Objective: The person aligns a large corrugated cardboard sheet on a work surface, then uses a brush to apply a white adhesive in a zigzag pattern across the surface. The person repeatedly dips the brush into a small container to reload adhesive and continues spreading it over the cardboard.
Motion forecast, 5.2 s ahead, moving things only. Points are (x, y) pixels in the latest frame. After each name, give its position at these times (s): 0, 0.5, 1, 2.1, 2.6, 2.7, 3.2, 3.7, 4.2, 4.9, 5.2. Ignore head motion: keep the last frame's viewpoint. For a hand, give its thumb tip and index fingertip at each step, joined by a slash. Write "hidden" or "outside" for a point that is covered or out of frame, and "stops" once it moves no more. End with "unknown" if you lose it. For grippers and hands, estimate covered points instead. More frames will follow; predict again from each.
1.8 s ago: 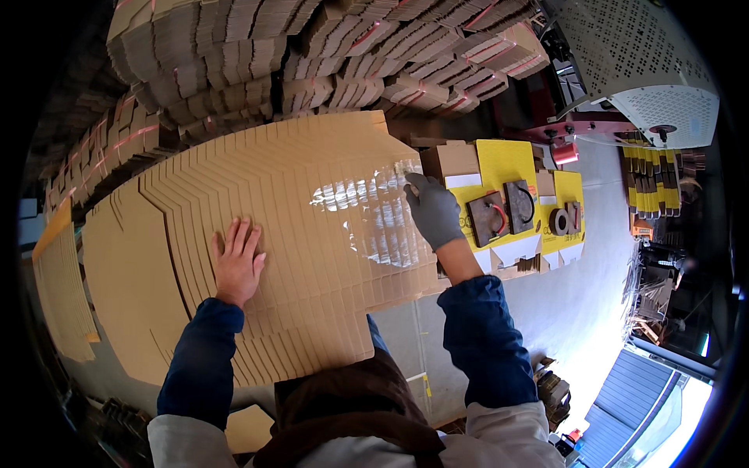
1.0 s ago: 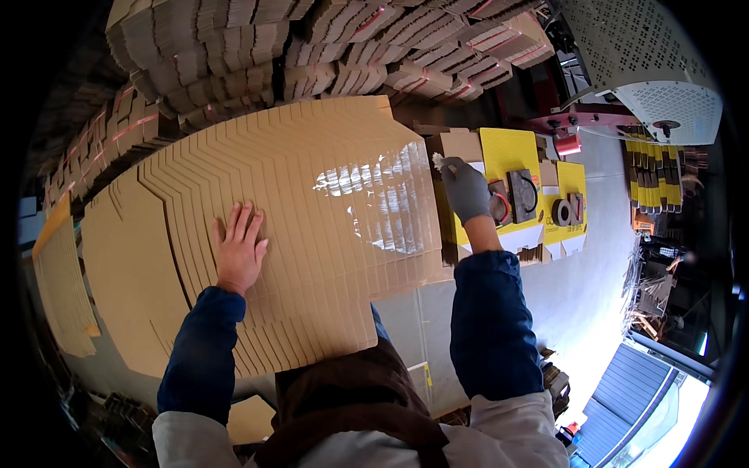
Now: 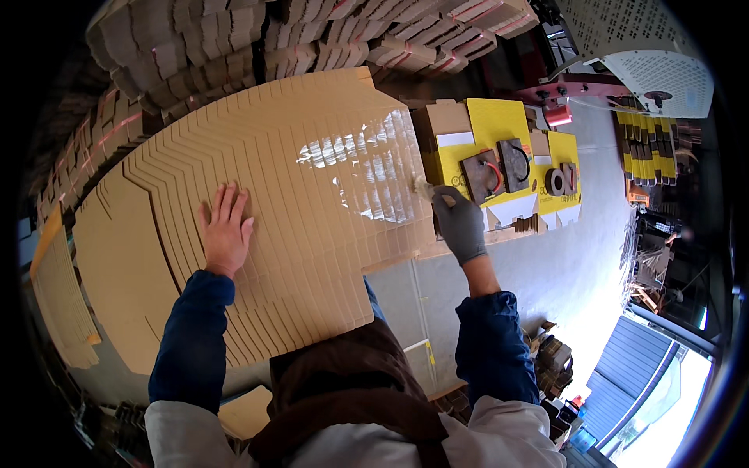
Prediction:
small glue brush: (425, 190) (448, 204) (448, 212) (367, 224) (399, 226) (423, 210) (397, 155) (373, 132) (370, 127) (397, 121) (349, 129)
right hand: (440, 194)/(441, 190) (456, 227)/(451, 216) (452, 238)/(447, 231) (376, 250)/(373, 239) (403, 252)/(399, 242) (418, 234)/(417, 223) (398, 176)/(398, 167) (381, 154)/(377, 141) (381, 139)/(377, 129) (403, 134)/(398, 124) (360, 148)/(354, 137)

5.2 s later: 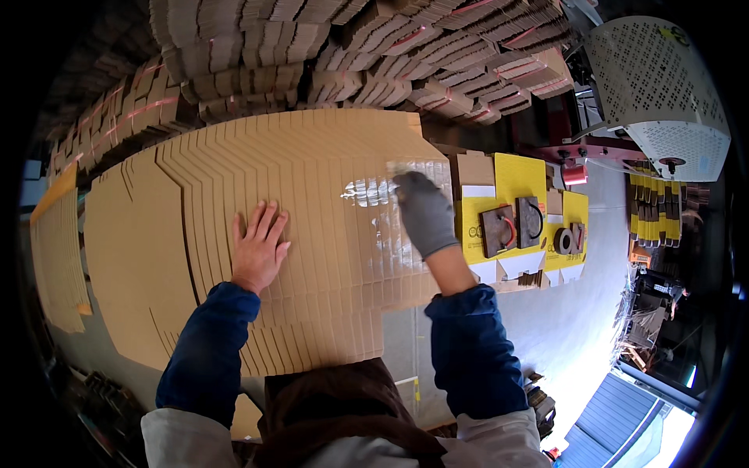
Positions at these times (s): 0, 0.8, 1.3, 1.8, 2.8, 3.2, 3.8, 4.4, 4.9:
small glue brush: (397, 174) (407, 173) (339, 174) (421, 177) (342, 192) (369, 236) (364, 210) (398, 244) (358, 271)
right hand: (404, 194)/(399, 183) (410, 186)/(409, 181) (357, 189)/(354, 185) (422, 191)/(420, 182) (346, 218)/(344, 205) (386, 255)/(383, 245) (365, 234)/(366, 224) (392, 267)/(393, 259) (372, 282)/(377, 273)

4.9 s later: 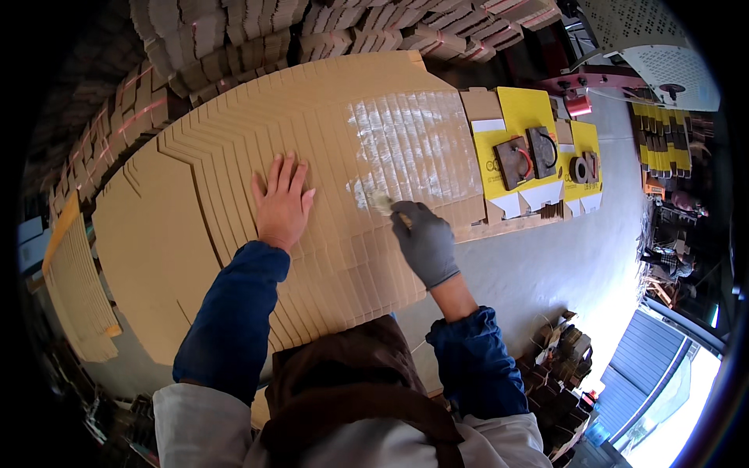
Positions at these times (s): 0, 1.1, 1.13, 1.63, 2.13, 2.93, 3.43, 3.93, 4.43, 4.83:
small glue brush: (386, 206) (411, 215) (420, 209) (445, 197) (494, 187) (491, 183) (458, 154) (442, 134) (420, 120) (448, 101)
right hand: (403, 214)/(406, 204) (421, 242)/(417, 235) (426, 239)/(424, 235) (451, 219)/(449, 217) (491, 212)/(488, 203) (480, 208)/(478, 201) (455, 176)/(453, 170) (454, 152)/(453, 149) (433, 131)/(430, 125) (454, 120)/(451, 111)

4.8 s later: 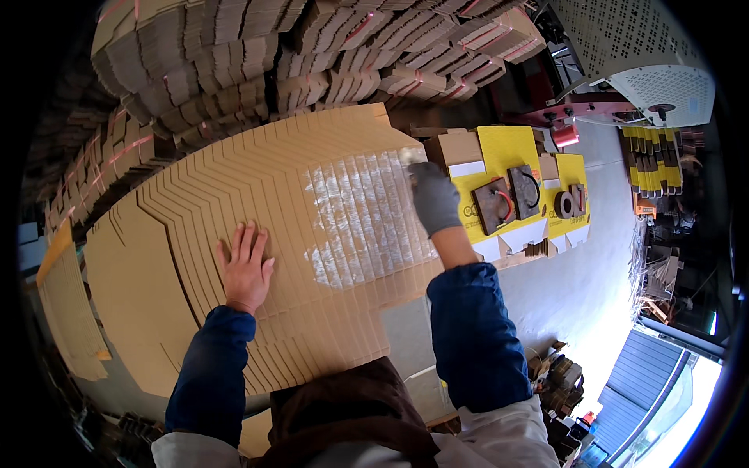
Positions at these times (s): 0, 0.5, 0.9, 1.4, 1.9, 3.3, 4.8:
small glue brush: (411, 159) (443, 189) (441, 227) (449, 213) (325, 197) (426, 271) (314, 215)
left hand: (266, 260)/(261, 232) (264, 260)/(260, 232) (261, 259)/(257, 232) (264, 258)/(260, 230) (269, 262)/(261, 233) (247, 256)/(245, 241) (221, 286)/(217, 265)
right hand: (417, 180)/(414, 170) (445, 200)/(447, 195) (449, 242)/(450, 235) (443, 237)/(442, 229) (335, 216)/(330, 208) (438, 289)/(441, 276) (332, 232)/(331, 221)

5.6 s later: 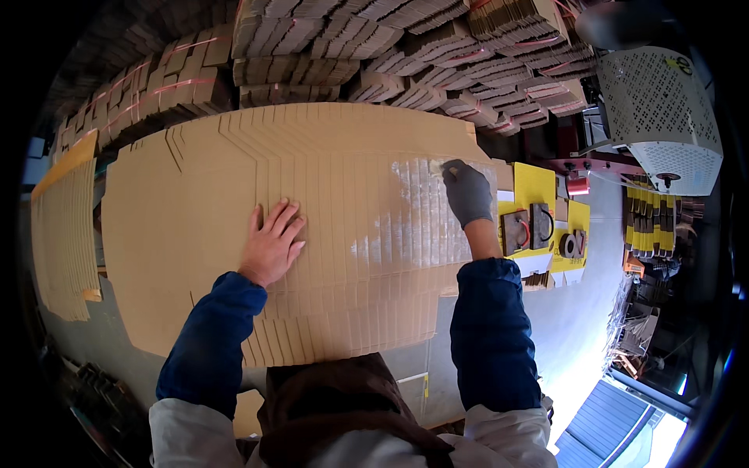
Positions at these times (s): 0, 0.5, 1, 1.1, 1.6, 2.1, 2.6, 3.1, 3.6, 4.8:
small glue brush: (440, 168) (421, 164) (369, 169) (410, 166) (353, 173) (364, 173) (403, 189) (346, 238) (419, 187) (439, 212)
right hand: (435, 174)/(436, 168) (425, 162)/(426, 163) (396, 169)/(397, 164) (416, 179)/(415, 172) (370, 194)/(364, 184) (366, 196)/(362, 188) (402, 211)/(404, 202) (367, 250)/(365, 241) (424, 204)/(425, 194) (453, 219)/(455, 213)

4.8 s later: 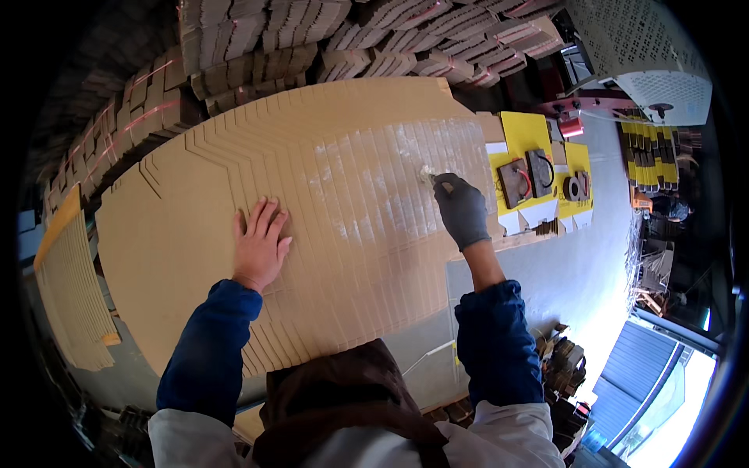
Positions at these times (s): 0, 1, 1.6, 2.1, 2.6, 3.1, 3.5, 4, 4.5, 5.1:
small glue brush: (431, 177) (448, 183) (467, 145) (446, 129) (461, 130) (469, 214) (502, 217) (485, 219) (497, 209) (482, 167)
right hand: (446, 181)/(447, 174) (468, 199)/(466, 189) (471, 155)/(469, 145) (462, 142)/(458, 133) (476, 142)/(470, 135) (487, 234)/(481, 226) (490, 240)/(487, 234) (483, 244)/(480, 238) (503, 232)/(499, 224) (494, 185)/(494, 177)

